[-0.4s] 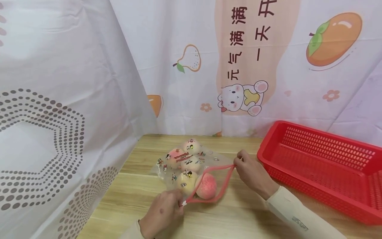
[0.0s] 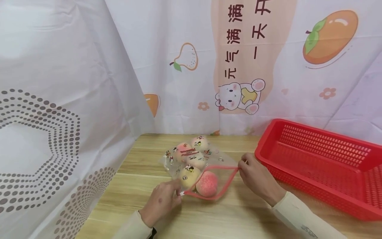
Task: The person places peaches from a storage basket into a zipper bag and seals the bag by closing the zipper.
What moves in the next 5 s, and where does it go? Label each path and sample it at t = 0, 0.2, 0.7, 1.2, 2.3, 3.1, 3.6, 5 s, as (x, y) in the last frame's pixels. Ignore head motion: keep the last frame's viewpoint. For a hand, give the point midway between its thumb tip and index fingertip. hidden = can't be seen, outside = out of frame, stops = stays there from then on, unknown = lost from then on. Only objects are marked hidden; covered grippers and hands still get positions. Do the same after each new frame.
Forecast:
left hand: (176, 200) (176, 197) (178, 191) (175, 200) stops
right hand: (240, 170) (242, 172) (243, 178) (242, 181) (186, 194) (184, 192) (183, 193) (189, 193)

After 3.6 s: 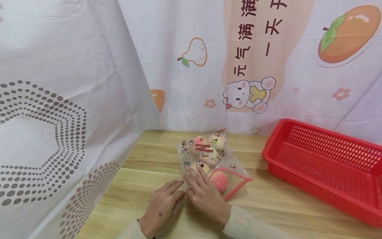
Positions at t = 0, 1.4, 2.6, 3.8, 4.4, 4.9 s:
right hand: (190, 191) (195, 192) (202, 190) (209, 188) stops

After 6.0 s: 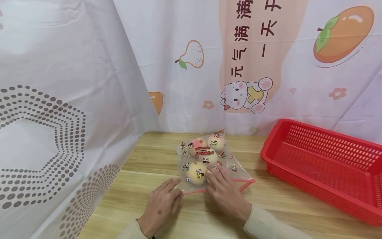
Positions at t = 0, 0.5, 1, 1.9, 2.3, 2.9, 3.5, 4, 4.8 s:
right hand: (211, 189) (213, 188) (215, 185) (216, 186) (219, 185) (222, 188) (222, 188) (225, 188) (228, 185)

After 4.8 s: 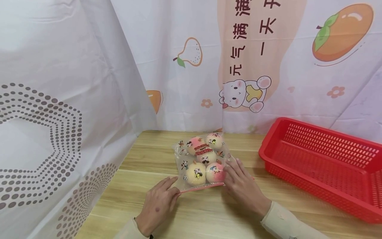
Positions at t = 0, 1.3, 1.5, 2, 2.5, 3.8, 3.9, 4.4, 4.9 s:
right hand: (226, 184) (232, 184) (232, 183) (235, 184) (238, 183) (245, 181) (245, 181) (248, 179) (251, 180)

